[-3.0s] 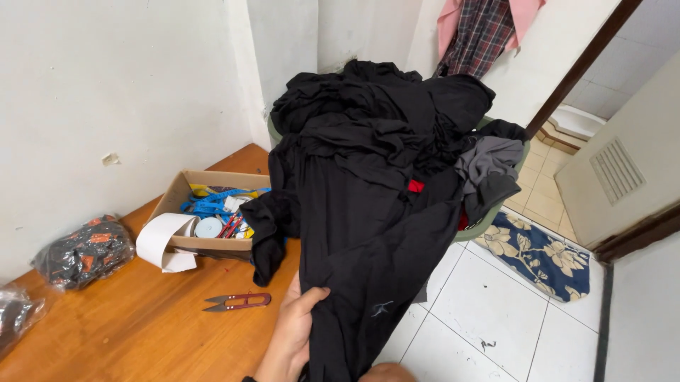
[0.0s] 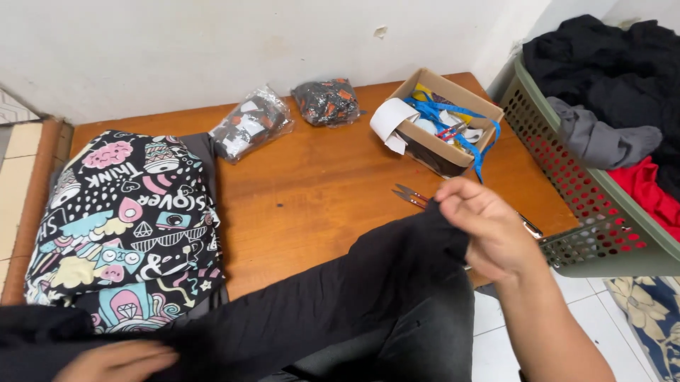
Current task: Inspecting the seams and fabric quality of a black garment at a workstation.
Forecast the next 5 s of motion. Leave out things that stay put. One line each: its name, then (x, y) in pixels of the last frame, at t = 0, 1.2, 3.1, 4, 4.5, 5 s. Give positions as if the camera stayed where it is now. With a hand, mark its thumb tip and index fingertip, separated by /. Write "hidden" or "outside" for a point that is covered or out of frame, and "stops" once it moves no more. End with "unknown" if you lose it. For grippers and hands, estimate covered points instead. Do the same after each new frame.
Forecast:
black garment: (303, 313) (305, 317) (444, 339) (325, 315) (373, 331) (370, 319)
right hand: (447, 207)/(440, 198) (391, 298)/(391, 284) (638, 275)/(637, 267) (441, 224)/(434, 211) (366, 259)/(365, 254) (383, 253)/(387, 260)

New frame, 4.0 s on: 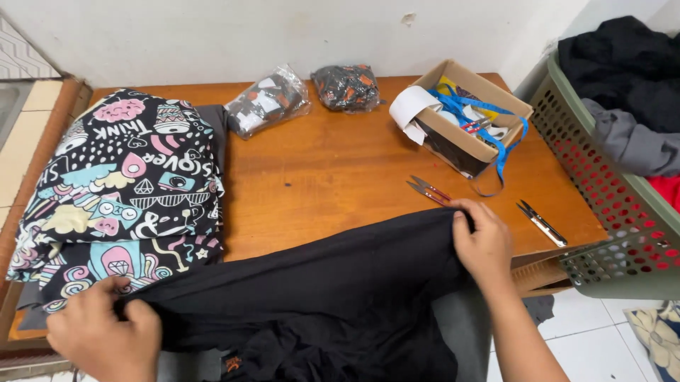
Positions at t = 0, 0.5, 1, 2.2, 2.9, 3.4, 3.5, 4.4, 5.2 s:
black garment: (324, 299) (375, 321) (373, 307) (366, 271) (348, 277) (352, 270) (350, 269) (354, 274) (353, 278)
black and silver thread snips: (542, 224) (542, 224) (542, 224) (532, 230) (376, 234) (352, 218) (352, 218) (356, 221) (360, 223)
left hand: (126, 310)/(120, 279) (361, 287)/(347, 263) (363, 261)/(359, 270) (345, 238)/(348, 252) (343, 230)/(321, 248) (343, 231)/(312, 247) (344, 232)/(313, 248) (352, 243)/(349, 249) (354, 245)/(338, 255)
right hand: (458, 216)/(452, 202) (374, 245)/(373, 240) (394, 237)/(396, 246) (528, 233)/(538, 225) (366, 240)/(370, 229) (356, 225)/(361, 225) (356, 225)/(360, 225) (361, 224)/(360, 226) (365, 223)/(368, 228)

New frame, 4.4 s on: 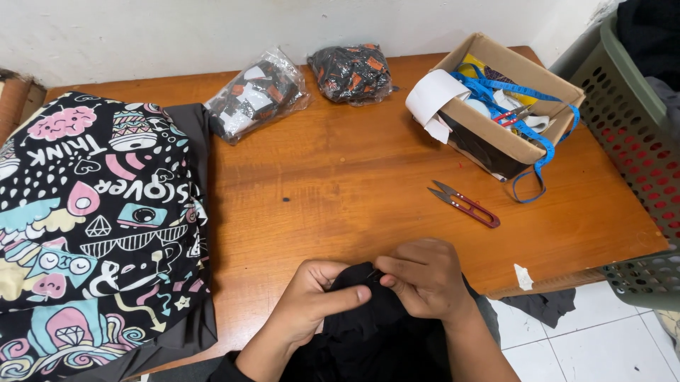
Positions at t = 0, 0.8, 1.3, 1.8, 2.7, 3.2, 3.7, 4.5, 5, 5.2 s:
left hand: (369, 288)/(365, 296) (370, 287)/(352, 303) (370, 288)/(344, 305) (370, 287)/(344, 305) (371, 287)/(347, 305) (371, 287)/(347, 304) (372, 288)/(337, 305) (372, 288)/(340, 306) (370, 288)/(333, 304) (369, 289)/(334, 304)

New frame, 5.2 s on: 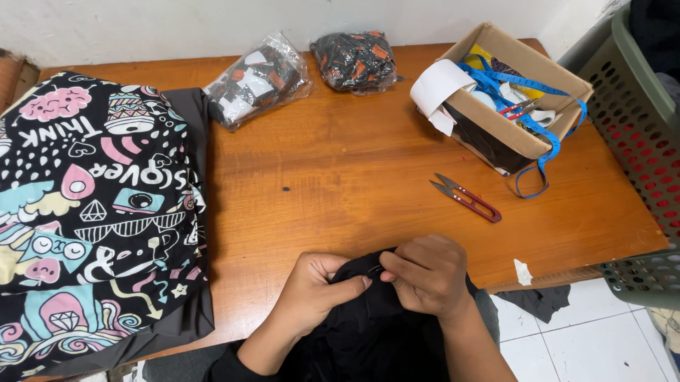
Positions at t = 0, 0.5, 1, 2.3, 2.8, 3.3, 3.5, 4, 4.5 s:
left hand: (369, 281)/(334, 296) (372, 279)/(336, 297) (370, 279)/(338, 296) (371, 277)/(347, 296) stops

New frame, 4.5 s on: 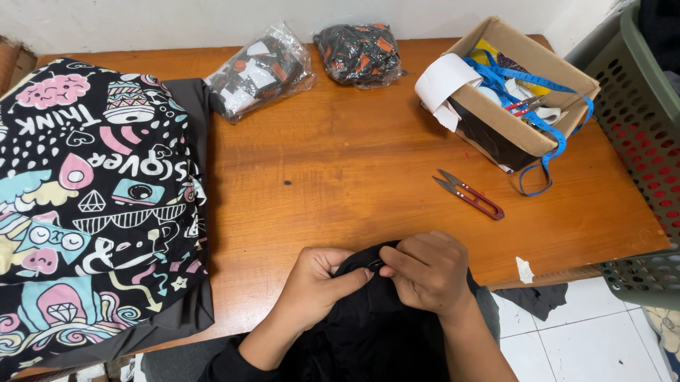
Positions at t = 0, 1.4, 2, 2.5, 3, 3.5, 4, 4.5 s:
black and silver thread snips: (378, 264) (377, 263) (378, 265) (377, 266) (384, 271) (399, 263) (404, 256) (404, 252)
left hand: (372, 270)/(350, 291) (372, 271)/(357, 290) (372, 271)/(358, 290) (373, 271)/(354, 292) (371, 272)/(357, 289) (369, 270)/(378, 264) (368, 270)/(378, 262) (356, 263)/(357, 258)
right hand: (384, 263)/(388, 258) (380, 261)/(386, 257) (381, 260)/(388, 261) (380, 261)/(385, 259) (387, 287)/(391, 261) (396, 264)/(373, 237) (392, 249)/(395, 258) (393, 244)/(394, 254)

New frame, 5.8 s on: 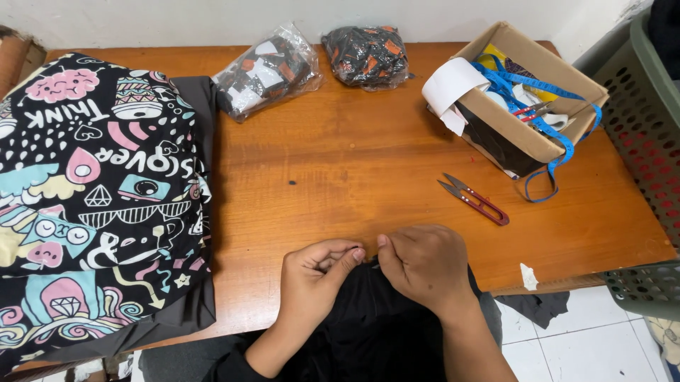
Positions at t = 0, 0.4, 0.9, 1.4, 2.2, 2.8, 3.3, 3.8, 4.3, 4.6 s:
black and silver thread snips: (375, 264) hidden hidden hidden (382, 241) (371, 266) hidden hidden hidden (378, 257)
left hand: (361, 254)/(361, 247) (365, 256)/(365, 249) (366, 256)/(367, 249) (367, 258)/(367, 249) (358, 252)/(360, 244) (360, 252)/(362, 249) (364, 254)/(365, 247) (362, 253)/(364, 247) (356, 248)/(360, 245) (341, 239)/(346, 242)
right hand: (386, 235)/(406, 265) (379, 235)/(399, 266) (376, 237)/(398, 268) (373, 239)/(396, 269) (390, 226)/(394, 256) (382, 239)/(396, 263) (373, 241)/(389, 267) (373, 240)/(387, 267) (377, 238)/(391, 263) (387, 237)/(379, 255)

